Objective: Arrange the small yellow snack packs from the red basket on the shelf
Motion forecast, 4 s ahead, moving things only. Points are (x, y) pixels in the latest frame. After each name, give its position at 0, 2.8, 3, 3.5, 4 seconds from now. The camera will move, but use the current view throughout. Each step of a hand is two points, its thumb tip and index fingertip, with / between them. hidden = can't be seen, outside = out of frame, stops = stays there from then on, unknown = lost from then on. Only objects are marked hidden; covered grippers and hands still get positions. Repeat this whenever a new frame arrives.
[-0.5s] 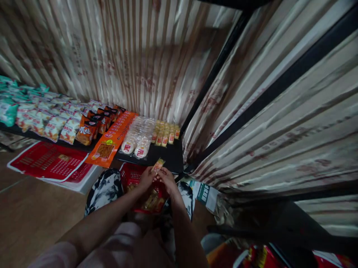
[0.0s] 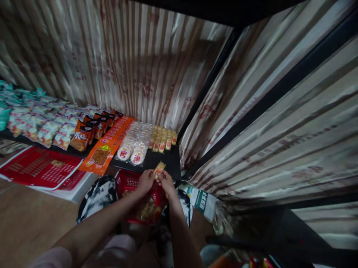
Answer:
small yellow snack pack: (159, 169) (169, 148) stops
left hand: (153, 174)/(154, 172) (166, 154)/(167, 152) (166, 155)/(167, 152) (165, 155)/(167, 154) (162, 161)/(167, 157)
right hand: (157, 174)/(157, 173) (168, 155)/(172, 149) (168, 155)/(171, 149) (168, 156)/(168, 150) (175, 153)/(176, 149)

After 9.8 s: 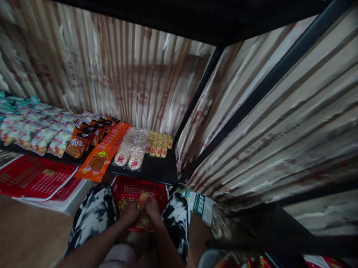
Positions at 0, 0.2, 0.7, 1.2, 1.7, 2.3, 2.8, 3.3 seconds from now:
small yellow snack pack: (143, 199) (144, 197) (147, 192) (149, 188) (150, 183) (156, 176) (161, 170) (166, 166)

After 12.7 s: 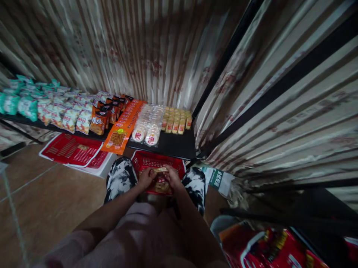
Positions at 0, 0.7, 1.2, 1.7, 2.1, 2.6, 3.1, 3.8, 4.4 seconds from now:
small yellow snack pack: (161, 170) (160, 167) (162, 166) (165, 165) (168, 160) (172, 158) (176, 153) (184, 141) (190, 133)
left hand: (154, 173)/(154, 172) (155, 169)/(154, 171) (157, 164)/(156, 164) (162, 163)/(163, 160) (165, 160)/(167, 156) (168, 156)/(170, 152) (172, 152)/(173, 149) (180, 145)/(183, 144) (186, 139)/(190, 138)
right hand: (166, 165)/(164, 167) (166, 162)/(166, 164) (167, 163)/(166, 167) (169, 165)/(167, 169) (171, 166)/(169, 162) (171, 163)/(172, 159) (175, 157)/(176, 154) (183, 145)/(186, 142) (189, 140)/(192, 135)

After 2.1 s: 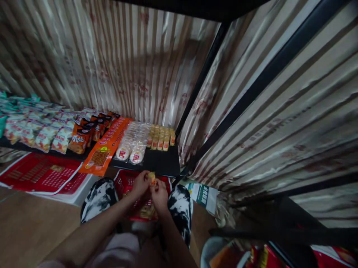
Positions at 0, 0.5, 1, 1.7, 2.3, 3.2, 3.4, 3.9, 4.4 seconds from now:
small yellow snack pack: (152, 179) (156, 177) (160, 170) (168, 157) (173, 150) (174, 143) stops
left hand: (149, 179)/(151, 175) (152, 175)/(154, 170) (156, 170)/(157, 167) (164, 162)/(166, 162) (170, 156)/(173, 155) (172, 151)/(175, 150) stops
right hand: (154, 185)/(154, 180) (155, 182)/(156, 177) (158, 175)/(160, 172) (166, 162)/(170, 159) (172, 157)/(175, 152) unknown

